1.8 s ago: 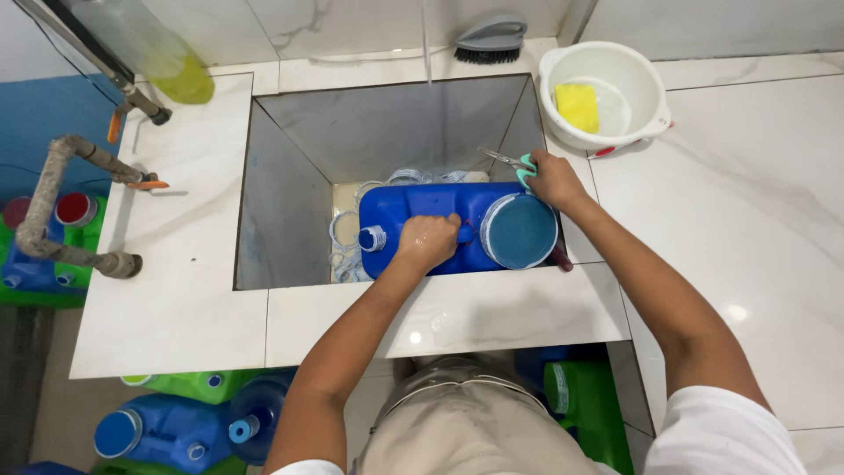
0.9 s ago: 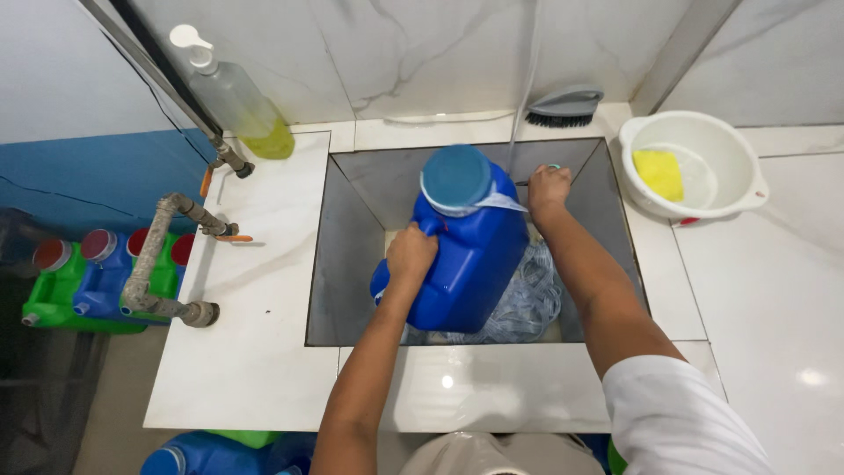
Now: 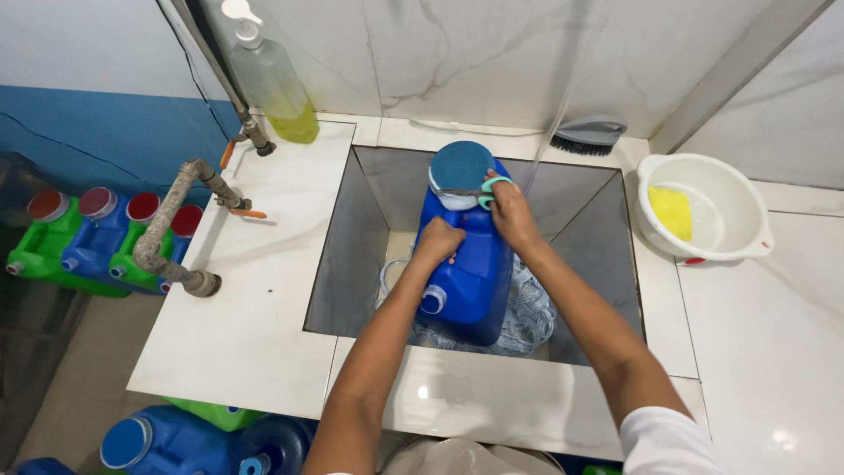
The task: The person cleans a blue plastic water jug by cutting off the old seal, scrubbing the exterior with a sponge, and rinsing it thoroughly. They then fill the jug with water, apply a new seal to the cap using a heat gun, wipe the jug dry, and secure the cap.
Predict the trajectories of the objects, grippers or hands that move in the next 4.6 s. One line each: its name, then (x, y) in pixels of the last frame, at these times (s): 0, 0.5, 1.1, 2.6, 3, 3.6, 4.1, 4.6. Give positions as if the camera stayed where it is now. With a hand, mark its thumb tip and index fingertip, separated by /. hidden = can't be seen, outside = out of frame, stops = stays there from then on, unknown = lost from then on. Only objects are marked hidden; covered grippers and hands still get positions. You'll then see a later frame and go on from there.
blue plastic water jug: (464, 261) (465, 260) (460, 255) (480, 249) (471, 252) stops
scissors with mint-green handles: (480, 193) (473, 211) (496, 118) (578, 272) (567, 289) (542, 259) (528, 269) (525, 270)
large round blue cap: (462, 168) (467, 166) (528, 289) hidden hidden hidden hidden hidden
large clear plastic seal: (456, 201) (460, 210) (473, 113) hidden hidden hidden hidden hidden
small clear plastic seal: (433, 301) (433, 292) (422, 306) (528, 269) (524, 258) (524, 271) (516, 277) (511, 283)
left hand: (461, 231)/(455, 246) (463, 227)/(454, 240) (449, 230)/(434, 235) (492, 203)/(494, 210) (478, 198)/(478, 202) (478, 209)/(481, 215) stops
right hand: (491, 203)/(486, 187) (479, 224)/(472, 217) (507, 133)/(513, 126) (564, 265)/(572, 262) (583, 282)/(573, 317) (545, 273)/(548, 254) (541, 282)/(546, 265) (539, 281)/(531, 261)

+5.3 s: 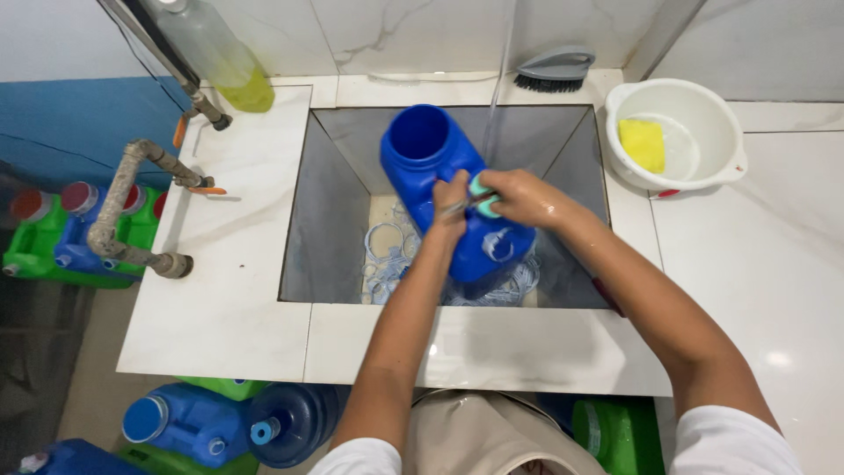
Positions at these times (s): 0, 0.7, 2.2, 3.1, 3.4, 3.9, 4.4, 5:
blue plastic water jug: (455, 205) (449, 207) (408, 224) (456, 207) (459, 208) (466, 214) (442, 212) (435, 209)
scissors with mint-green handles: (475, 201) (508, 148) (684, 210) stops
large round blue cap: hidden hidden (509, 239) (664, 241) stops
yellow sponge: (641, 144) (641, 144) (641, 144) (631, 135) (650, 97) (566, 112) (486, 126) (409, 220)
small clear plastic seal: (497, 244) (503, 175) hidden hidden hidden hidden hidden hidden
left hand: (464, 167)/(468, 171) (452, 167)/(452, 169) (354, 207)/(348, 206) (449, 181)/(435, 168) (458, 180)/(441, 170) (483, 197)/(456, 192) (436, 179)/(411, 184) (400, 166)/(387, 182)
right hand: (493, 208)/(488, 193) (515, 166)/(519, 145) (504, 244)/(502, 236) (617, 155)/(631, 127) (646, 103)/(653, 89) (470, 161)/(476, 157) (478, 120)/(478, 118) (415, 230)/(402, 225)

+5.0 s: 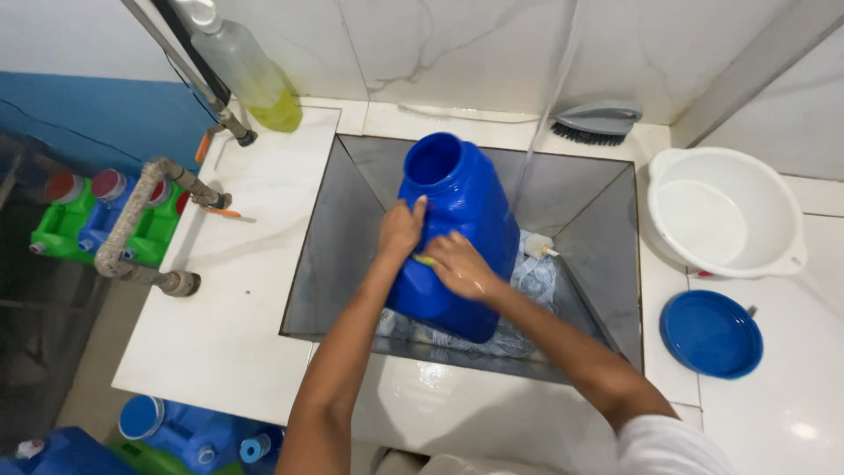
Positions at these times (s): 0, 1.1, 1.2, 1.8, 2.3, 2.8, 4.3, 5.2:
blue plastic water jug: (455, 244) (443, 247) (449, 250) (433, 250) (442, 260) (435, 259) (490, 256) (464, 250)
yellow sponge: (426, 260) (468, 235) (476, 164) (460, 180) (468, 176) (515, 256) (602, 213) (691, 223)
left hand: (424, 197)/(409, 210) (398, 204)/(399, 229) (415, 204)/(411, 217) (418, 209)/(393, 178) (428, 229)/(415, 205) (412, 215)/(401, 195) (503, 209)/(467, 210) (447, 217)/(422, 214)
right hand: (432, 267)/(418, 259) (456, 247)/(471, 225) (469, 179)/(487, 155) (451, 189)/(461, 172) (473, 163)/(470, 172) (507, 237)/(500, 247) (612, 207)/(596, 202) (529, 149)/(519, 160)

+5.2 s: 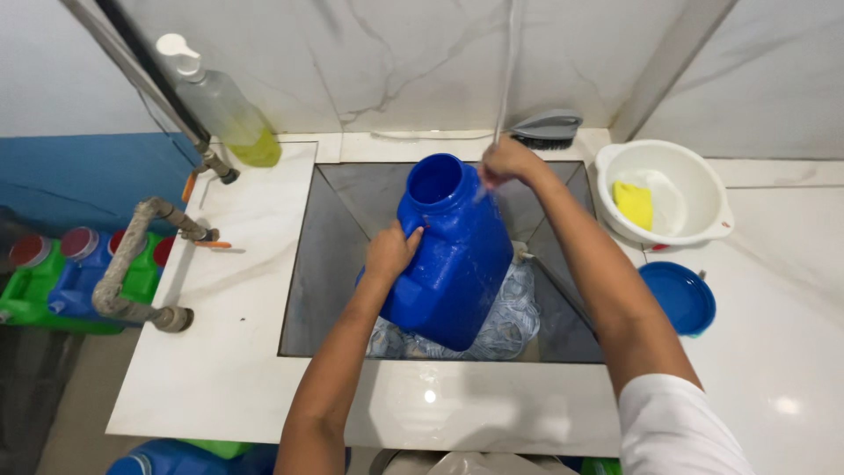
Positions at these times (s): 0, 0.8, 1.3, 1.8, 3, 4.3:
blue plastic water jug: (442, 257) (495, 261) (505, 274) (503, 272) (446, 262) (429, 209)
left hand: (422, 228)/(398, 229) (525, 226)/(522, 199) (533, 233)/(534, 216) (535, 239)/(538, 212) (431, 246)/(418, 230) (334, 244)/(354, 254)
right hand: (488, 159)/(481, 169) (453, 191)/(442, 180) (445, 206)/(451, 205) (440, 204)/(455, 201) (494, 156)/(494, 171) (440, 128)/(458, 86)

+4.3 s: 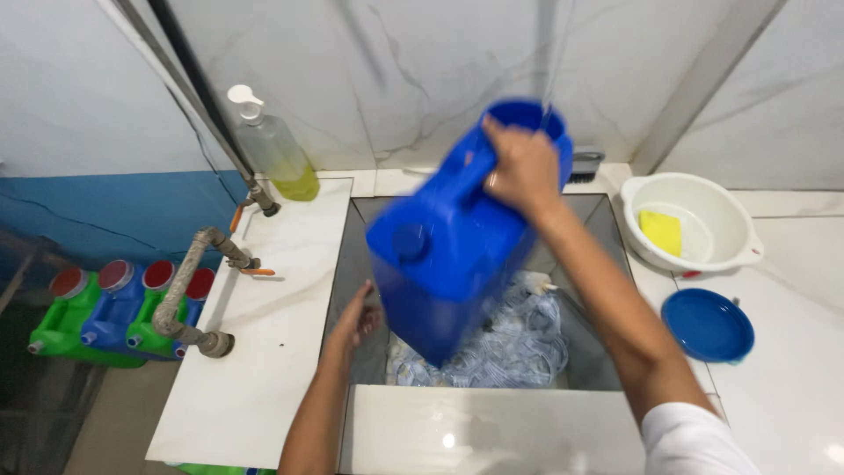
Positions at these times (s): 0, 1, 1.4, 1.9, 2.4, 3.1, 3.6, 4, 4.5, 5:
blue plastic water jug: (462, 237) (390, 194) (398, 226) (447, 199) (501, 214) (487, 286) (485, 290) (463, 319) (475, 326) (481, 326)
large round blue cap: (707, 325) (707, 325) (707, 325) (707, 325) (707, 325) (707, 325) (668, 320) (510, 180) (431, 229) outside
left hand: (363, 274)/(380, 285) (229, 282)/(259, 276) (256, 299)/(291, 295) (262, 214)/(291, 207) (247, 235)/(263, 219) (481, 265)/(479, 251) (467, 265)/(457, 253) (446, 314)/(447, 303) (456, 328)/(462, 316) (459, 324)/(466, 316)
right hand: (472, 163)/(489, 125) (492, 104)/(500, 98) (488, 131)/(500, 125) (519, 172)/(529, 173) (479, 260)/(483, 258) (482, 256)/(493, 221) (645, 336)/(640, 323) (513, 212)/(502, 203) (467, 252)/(450, 246) outside

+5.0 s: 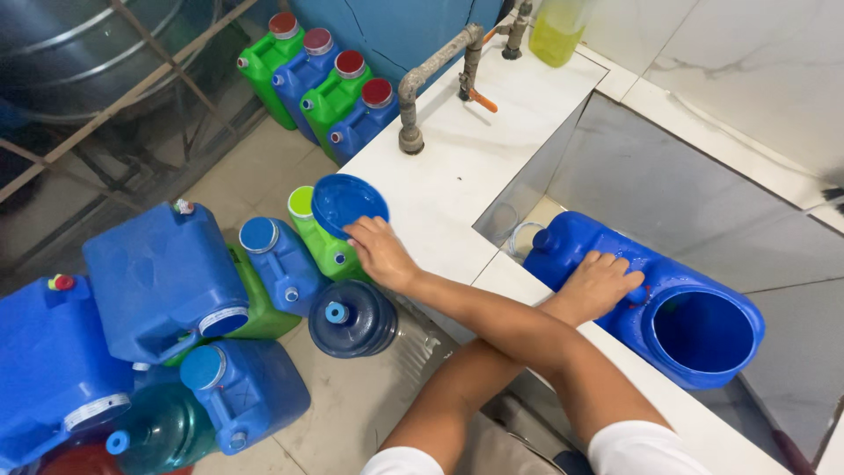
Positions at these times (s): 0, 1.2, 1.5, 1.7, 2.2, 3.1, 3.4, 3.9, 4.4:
blue plastic water jug: (644, 301) (650, 258) (658, 265) (661, 267) (667, 268) outside (803, 228) outside outside
large round blue cap: (350, 206) outside outside stops
orange valve lever: (483, 102) (483, 102) (483, 102) (483, 102) (483, 102) (480, 102) (480, 102) (482, 85) (484, 65)
left hand: (621, 283)/(635, 282) (673, 218)/(658, 200) (687, 224)/(671, 204) (709, 209)/(700, 205) (732, 213)/(699, 221) (488, 102)/(477, 93) (485, 101)/(490, 92) (471, 62)/(466, 50) (481, 71)/(470, 45)
right hand: (352, 242)/(344, 230) outside (820, 218)/(799, 213) (791, 180)/(769, 181) (711, 246)/(757, 199) outside (741, 239)/(719, 232) (766, 242)/(747, 234) (777, 252)/(759, 242)

